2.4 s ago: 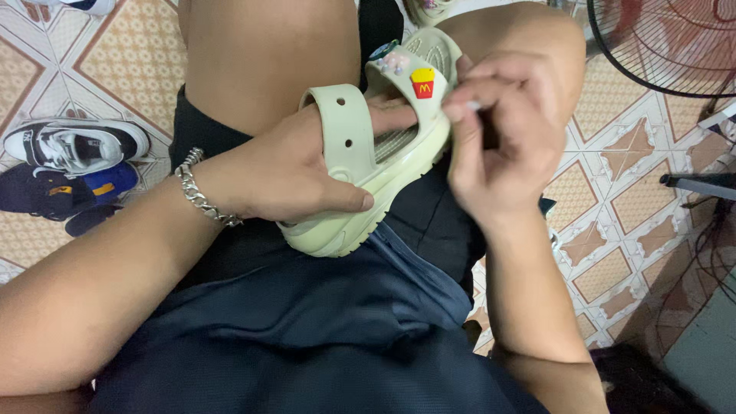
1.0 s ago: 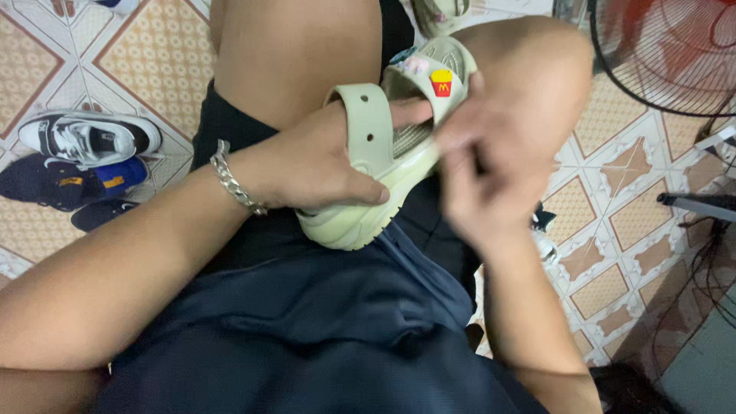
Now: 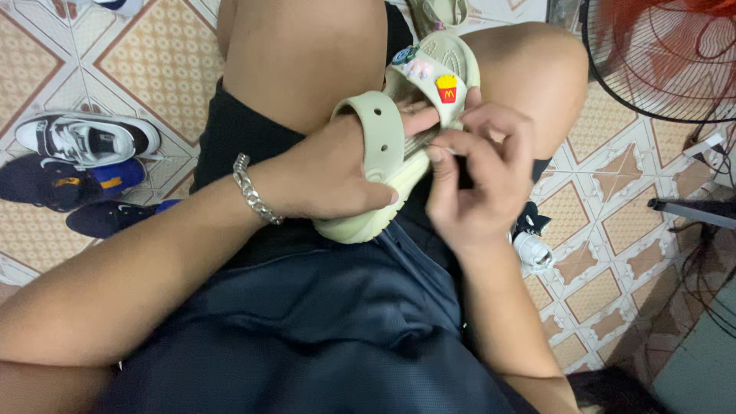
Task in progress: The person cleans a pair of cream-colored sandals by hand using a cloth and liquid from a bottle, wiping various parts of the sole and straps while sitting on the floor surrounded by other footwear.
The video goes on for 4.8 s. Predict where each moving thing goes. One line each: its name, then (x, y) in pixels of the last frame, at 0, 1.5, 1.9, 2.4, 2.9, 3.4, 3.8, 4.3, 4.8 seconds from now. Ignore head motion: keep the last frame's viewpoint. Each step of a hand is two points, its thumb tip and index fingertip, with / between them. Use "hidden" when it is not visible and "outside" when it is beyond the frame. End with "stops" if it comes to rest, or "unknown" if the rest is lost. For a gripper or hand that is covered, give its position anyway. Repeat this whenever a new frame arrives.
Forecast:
cream platform sandal with fries charm: (399, 144) (395, 136) (398, 135) (395, 130) (394, 126) (405, 137) (394, 146) (377, 151) (378, 147)
small white cloth: (438, 144) hidden hidden hidden hidden (556, 124) (506, 116) (476, 125) hidden
left hand: (391, 195)/(440, 104) (402, 112)/(435, 97) (405, 118)/(431, 100) (403, 119)/(426, 99) (399, 118)/(422, 94) (396, 173)/(436, 125) (374, 158)/(420, 130) (368, 168)/(413, 138) (369, 167)/(410, 133)
right hand: (433, 145)/(431, 146) (413, 166)/(419, 165) (406, 163)/(407, 162) (403, 164)/(403, 160) (421, 148)/(422, 141) (558, 127)/(565, 119) (505, 115)/(516, 111) (472, 113)/(478, 114) (467, 120)/(465, 127)

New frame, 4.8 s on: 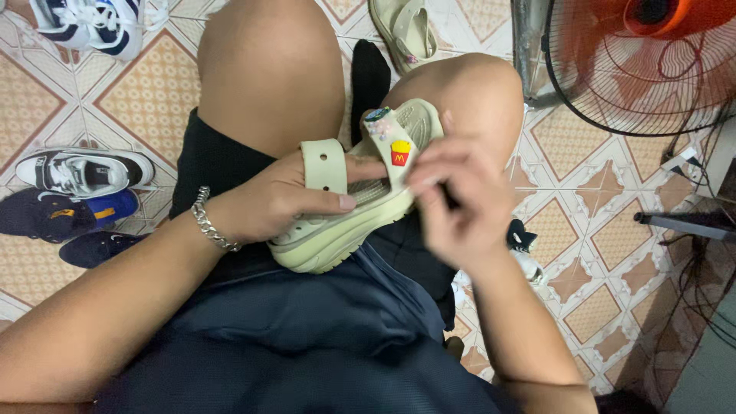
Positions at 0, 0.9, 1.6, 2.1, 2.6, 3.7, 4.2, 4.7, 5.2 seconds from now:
cream platform sandal with fries charm: (359, 190) (353, 194) (352, 189) (353, 187) (352, 181) (341, 175) (344, 170) (349, 173) (372, 169)
small white cloth: hidden hidden hidden (441, 175) (427, 182) (390, 189) (397, 185) (405, 181) (412, 178)
left hand: (351, 207)/(388, 175) (338, 166)/(376, 150) (337, 161)/(374, 144) (339, 156)/(373, 138) (338, 153)/(369, 135) (335, 152)/(370, 128) (333, 149)/(370, 128) (344, 153)/(378, 131) (345, 255)/(333, 194)
right hand: (434, 163)/(432, 170) (430, 183)/(432, 185) (434, 173)/(433, 174) (429, 173)/(427, 175) (420, 176)/(414, 179) (380, 193)/(380, 196) (384, 191)/(378, 196) (364, 213)/(360, 217) (404, 169)/(407, 170)

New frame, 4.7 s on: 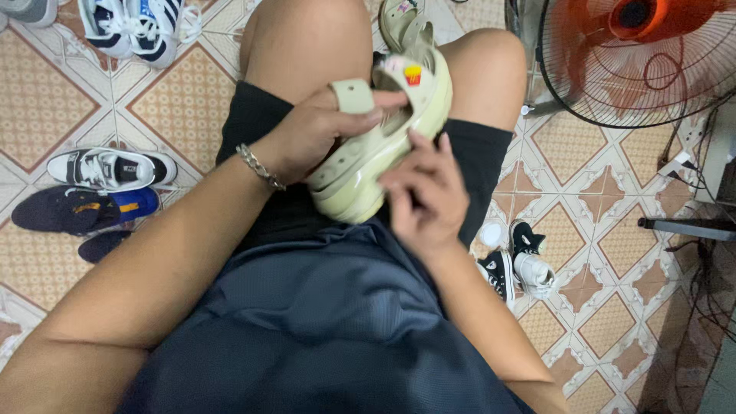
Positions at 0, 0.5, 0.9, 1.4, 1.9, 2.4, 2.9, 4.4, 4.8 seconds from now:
cream platform sandal with fries charm: (382, 138) (404, 132) (381, 205) (380, 222) (403, 234) (402, 233) (396, 225) (430, 240) (424, 174)
small white cloth: (431, 146) (437, 144) (427, 188) (417, 238) (449, 215) (437, 233) hidden (530, 221) (514, 192)
left hand: (379, 117)/(407, 101) (375, 219)/(370, 151) (384, 267)/(352, 191) (390, 277)/(351, 214) (403, 276)/(394, 232) (393, 279)/(385, 236) (386, 267)/(372, 226) (506, 242)/(472, 215) (452, 164)/(422, 139)
right hand: (395, 175)/(393, 176) (430, 137)/(433, 136) (430, 195)/(431, 188) (418, 243)/(419, 242) (458, 216)/(456, 214) (427, 234)/(429, 233) (411, 247)/(412, 247) (546, 222)/(540, 214) (526, 157)/(513, 152)

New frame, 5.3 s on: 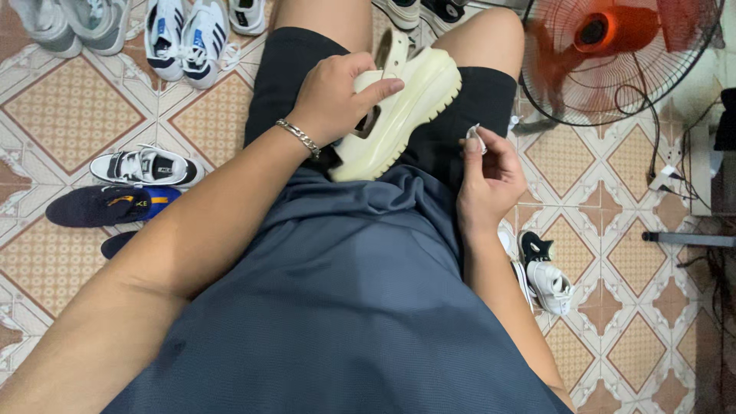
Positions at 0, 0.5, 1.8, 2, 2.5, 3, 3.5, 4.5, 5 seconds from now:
cream platform sandal with fries charm: (391, 109) (388, 112) (392, 114) (397, 116) (385, 118) (373, 112) (368, 114) stops
small white cloth: (475, 138) (462, 141) (492, 133) (490, 134) (482, 140) (458, 143) (446, 148) (421, 161) (417, 164)
left hand: (397, 87)/(374, 85) (373, 97)/(375, 91) (418, 143)/(427, 133) (439, 169)/(444, 147) (442, 166)/(442, 154) (416, 173)/(404, 168) (405, 163)/(420, 163) (405, 168)/(416, 174) (405, 173)/(414, 176)
right hand: (472, 141)/(479, 131) (458, 144)/(462, 134) (490, 139)/(495, 125) (486, 139)/(491, 125) (478, 145)/(482, 132) (455, 150)/(458, 137) (444, 154)/(446, 142) (427, 162)/(425, 156) (421, 162)/(421, 159)

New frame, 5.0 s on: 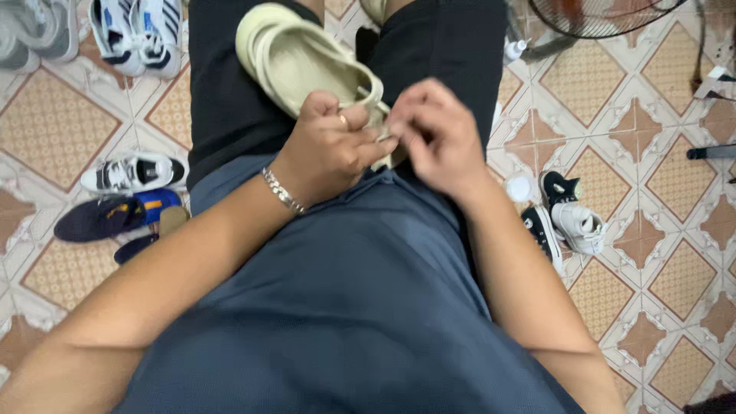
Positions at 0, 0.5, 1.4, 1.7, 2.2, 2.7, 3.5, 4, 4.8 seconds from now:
cream platform sandal with fries charm: (319, 83) (319, 77) (325, 79) (334, 84) (354, 105) (334, 131) (327, 137) stops
small white cloth: (391, 130) (394, 126) (400, 119) (411, 112) (454, 90) (458, 96) (420, 147) (418, 148) (415, 157)
left hand: (379, 142)/(391, 144) (381, 144)/(384, 153) (392, 163)/(383, 123) (366, 165)/(359, 143) (395, 162)/(393, 143) (394, 134)/(402, 125) stops
right hand: (396, 127)/(393, 124) (393, 142)/(391, 135) (406, 116)/(405, 108) (408, 111)/(408, 105) (467, 92)/(459, 86) (455, 100)/(461, 86) (420, 141)/(418, 141) stops

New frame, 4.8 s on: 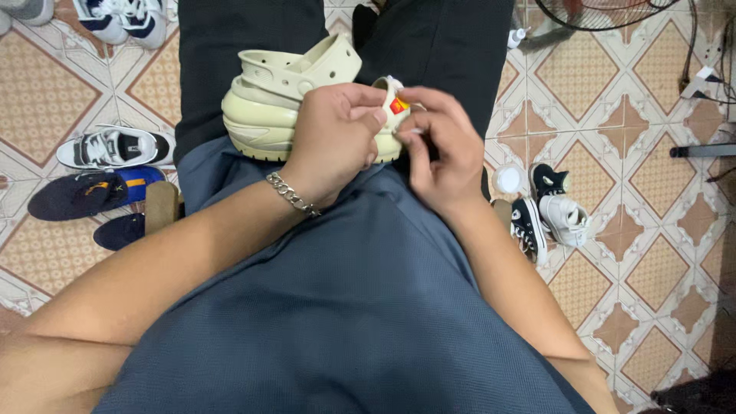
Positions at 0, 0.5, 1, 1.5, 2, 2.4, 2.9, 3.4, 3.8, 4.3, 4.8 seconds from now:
small white cloth: (409, 132) (426, 114) (441, 121) (441, 121) (438, 126) (421, 135) (416, 141) (450, 125) (436, 120) (431, 128) (423, 145)
left hand: (388, 108)/(396, 98) (388, 117)/(397, 106) (389, 122)/(400, 108) (392, 131)/(400, 114) (393, 130)/(402, 113) (390, 131)/(400, 112) (387, 138)/(398, 114) (385, 134)/(393, 109) (391, 136)/(395, 116) (391, 138)/(394, 128) (390, 147)/(395, 138)
right hand: (414, 119)/(414, 119) (426, 113)/(423, 113) (430, 120)/(429, 118) (431, 118)/(430, 121) (425, 129)/(425, 128) (419, 136)/(421, 132) (416, 143)/(415, 137) (442, 124)/(441, 123) (427, 122)/(425, 120) (420, 133)/(420, 130) (420, 146)/(422, 143)

